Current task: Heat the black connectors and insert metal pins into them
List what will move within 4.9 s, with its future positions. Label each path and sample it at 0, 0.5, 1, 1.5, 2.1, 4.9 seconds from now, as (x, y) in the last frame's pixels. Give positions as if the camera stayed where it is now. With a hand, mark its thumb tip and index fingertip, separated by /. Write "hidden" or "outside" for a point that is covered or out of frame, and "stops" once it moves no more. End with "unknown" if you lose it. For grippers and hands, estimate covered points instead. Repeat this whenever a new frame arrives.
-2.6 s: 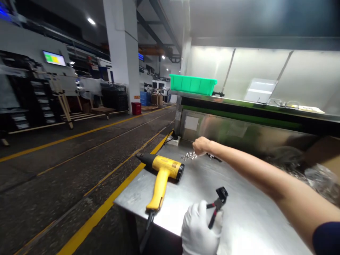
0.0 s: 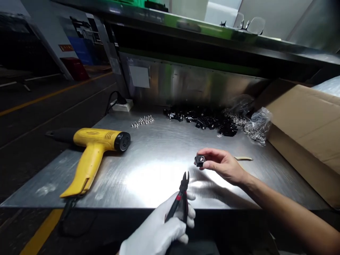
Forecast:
red and black pliers: (181, 197) (185, 205) (187, 208) (184, 208) (166, 223) (129, 183)
black connector: (200, 161) (196, 179) (196, 182) (194, 183) (177, 194) (152, 173)
left hand: (182, 231)/(194, 202) (185, 234)/(194, 221) (188, 236)/(197, 224) (190, 213)/(192, 223) (170, 220)/(175, 232) (139, 189)/(140, 193)
right hand: (202, 165)/(196, 155) (201, 186)/(192, 173) (202, 186)/(192, 176) (199, 189)/(191, 178) (180, 206)/(170, 190) unknown

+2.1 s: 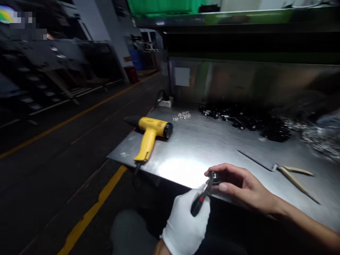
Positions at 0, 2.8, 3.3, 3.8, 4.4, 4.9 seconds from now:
yellow heat gun: (151, 128) hidden (256, 136) stops
red and black pliers: (203, 198) (174, 159) stops
black connector: (214, 178) (191, 157) stops
left hand: (207, 196)/(210, 207) (182, 166)/(181, 169) stops

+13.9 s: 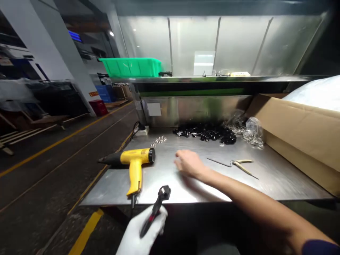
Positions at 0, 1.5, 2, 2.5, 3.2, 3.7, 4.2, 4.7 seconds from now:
red and black pliers: hidden (184, 173) (187, 169) (187, 173) (189, 174) (192, 174) (192, 176) (189, 177)
thin metal tweezers: (219, 162) hidden hidden (206, 164) (207, 167) (208, 166) (210, 167) hidden

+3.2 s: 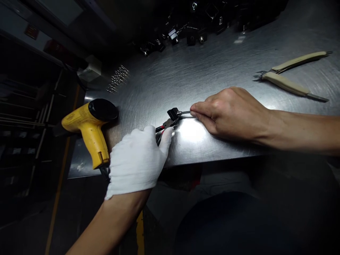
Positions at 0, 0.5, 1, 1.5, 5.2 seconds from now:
thin metal tweezers: (188, 113) (188, 112) (192, 112) hidden (156, 19)
black connector: (173, 114) (173, 112) (175, 113) (180, 117) hidden
left hand: (171, 131)/(151, 140) (175, 128)/(158, 140) (176, 132)/(158, 140) (172, 135)/(156, 138) unknown

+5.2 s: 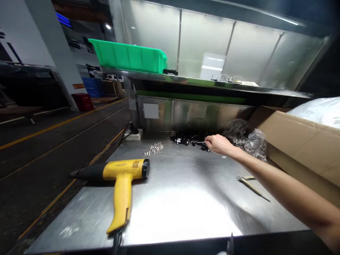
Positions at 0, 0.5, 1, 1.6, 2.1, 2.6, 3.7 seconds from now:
red and black pliers: hidden (193, 178) (191, 155) (185, 160) (192, 163) (194, 163) (188, 169)
thin metal tweezers: (202, 142) (208, 151) hidden hidden (201, 157) hidden (200, 151)
black connector: (204, 148) (204, 148) (204, 148) (197, 153) (200, 157) (200, 157) (195, 157)
right hand: (205, 147)/(206, 142) (211, 156)/(212, 152) (208, 155)/(210, 151) (200, 158)/(200, 154) (201, 162)/(201, 158) (201, 163)/(202, 160) (201, 158)/(201, 154)

